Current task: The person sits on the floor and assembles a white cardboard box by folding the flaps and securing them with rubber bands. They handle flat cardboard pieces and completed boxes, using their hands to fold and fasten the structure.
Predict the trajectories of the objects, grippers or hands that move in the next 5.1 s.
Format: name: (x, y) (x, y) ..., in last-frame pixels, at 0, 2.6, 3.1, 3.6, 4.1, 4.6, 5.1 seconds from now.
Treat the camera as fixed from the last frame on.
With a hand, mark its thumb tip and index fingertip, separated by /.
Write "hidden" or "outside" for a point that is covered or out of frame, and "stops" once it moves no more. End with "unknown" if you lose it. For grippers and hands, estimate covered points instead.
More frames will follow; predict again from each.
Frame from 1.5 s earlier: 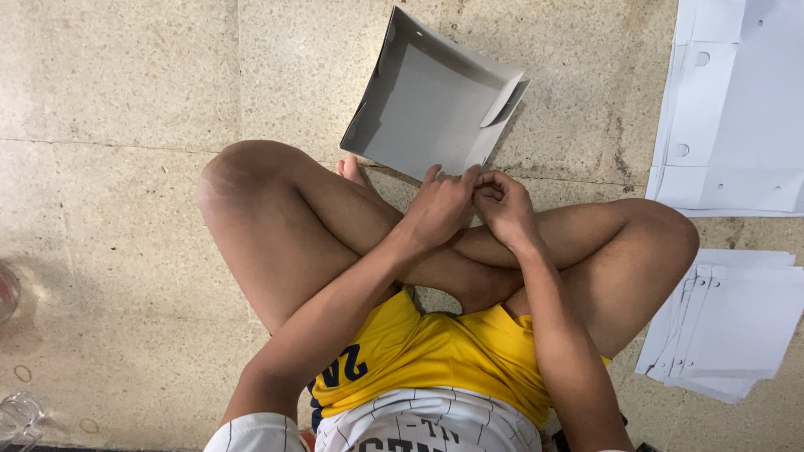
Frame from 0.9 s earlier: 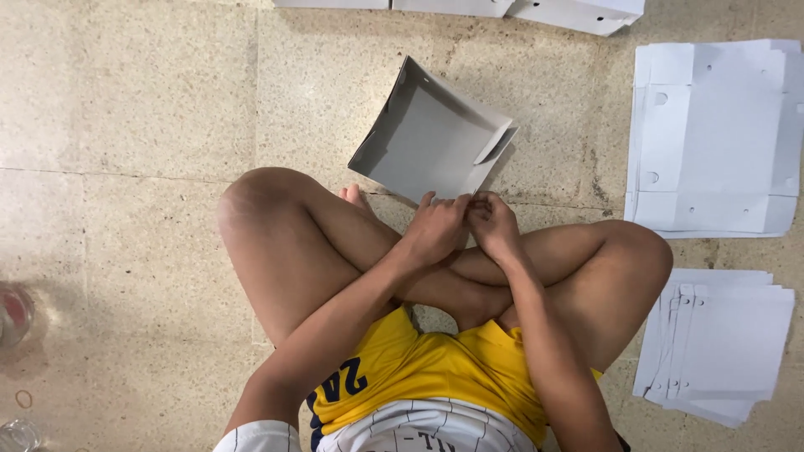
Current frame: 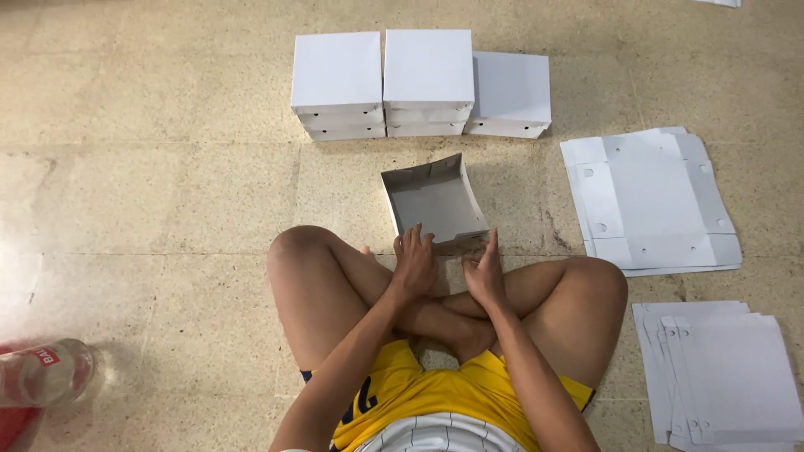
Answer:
open white cardboard box with grey interior: (435, 207) (418, 198) (442, 189) (459, 188) (457, 204) (446, 220) (454, 218)
left hand: (430, 261)/(431, 240) (306, 287)/(312, 264) (434, 259)/(429, 240) (487, 226)/(497, 225) (467, 238)/(474, 225) (469, 236)/(470, 226) (481, 237)/(481, 228)

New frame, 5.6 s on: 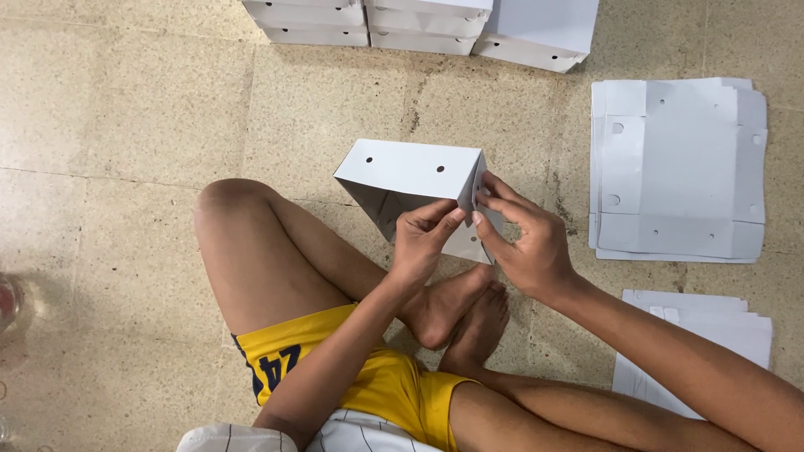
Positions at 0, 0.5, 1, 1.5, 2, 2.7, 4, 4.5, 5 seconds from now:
open white cardboard box with grey interior: (417, 197) (416, 195) (417, 197) (417, 202) (414, 210) (406, 216) (422, 150) stops
left hand: (463, 211)/(466, 202) (466, 212)/(468, 202) (458, 210)/(464, 205) (467, 215)/(463, 199) (465, 216)/(463, 205) (467, 217)/(462, 205) (368, 209)/(380, 178) (385, 194)/(374, 188) (383, 191)/(377, 190)
right hand: (474, 219)/(475, 200) (491, 208)/(478, 193) (495, 208)/(478, 197) (495, 208)/(479, 202) (487, 208)/(477, 207) (484, 224)/(480, 219) (467, 287)/(470, 266) (462, 235)/(454, 200) (456, 217)/(461, 219)

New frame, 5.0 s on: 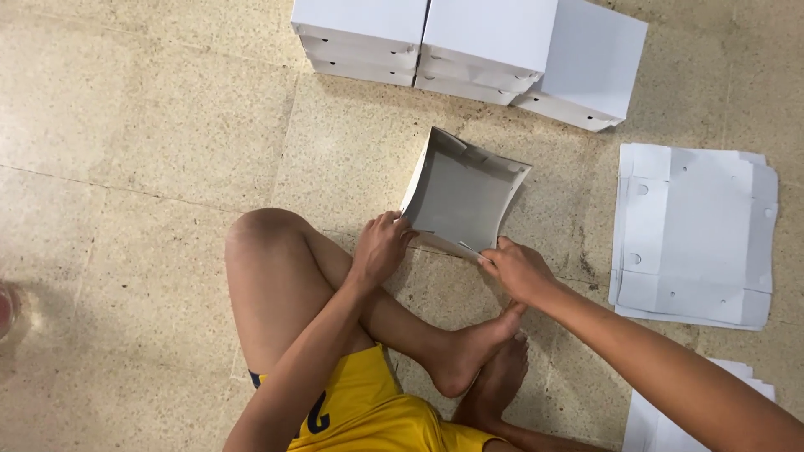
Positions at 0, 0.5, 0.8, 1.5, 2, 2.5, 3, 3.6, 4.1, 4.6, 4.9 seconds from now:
open white cardboard box with grey interior: (464, 196) (466, 204) (461, 207) (465, 199) (465, 197) (462, 188) (444, 184) (451, 192) (454, 196) (430, 189) (442, 194)
left hand: (415, 232)/(409, 229) (421, 249)/(419, 205) (423, 242)/(425, 214) (420, 238)/(416, 196) (422, 235)/(416, 198) (409, 218)/(400, 238) (400, 213)/(386, 196) (404, 234)/(400, 200) (407, 230)/(411, 206) (400, 218)/(376, 196) (433, 260)/(390, 195)
right hand: (483, 262)/(487, 263) (491, 259)/(507, 223) (478, 255)/(486, 246) (487, 256)/(507, 215) (487, 251)/(497, 216) (481, 254)/(507, 221) (492, 258)/(522, 220) (482, 255)/(500, 216) (485, 250)/(491, 224) (491, 252)/(498, 235) (475, 253)/(515, 206)

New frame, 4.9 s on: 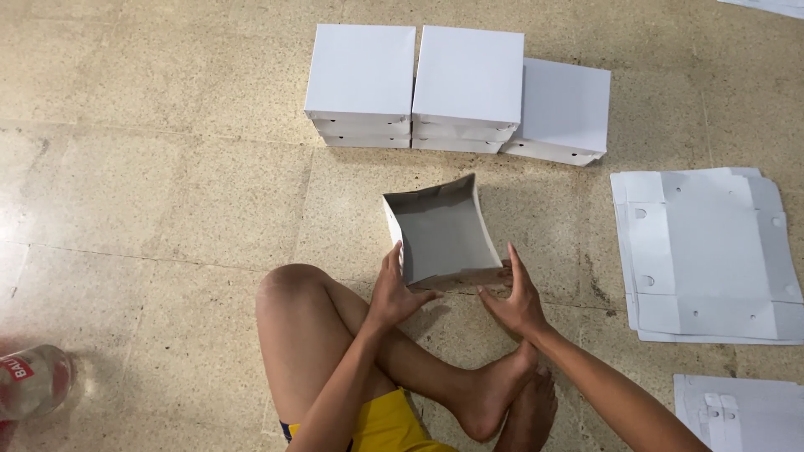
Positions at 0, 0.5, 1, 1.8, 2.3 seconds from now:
open white cardboard box with grey interior: (443, 235) (441, 242) (400, 206) (351, 171) (349, 172)
left hand: (442, 296)/(397, 241) (349, 263)/(326, 240) (253, 328)/(271, 321) (277, 340)/(272, 335) (261, 336)/(261, 332)
right hand: (481, 286)/(512, 239) (468, 289)/(479, 271) (427, 254)/(438, 236) (370, 229)/(393, 209) (375, 227)/(398, 197)

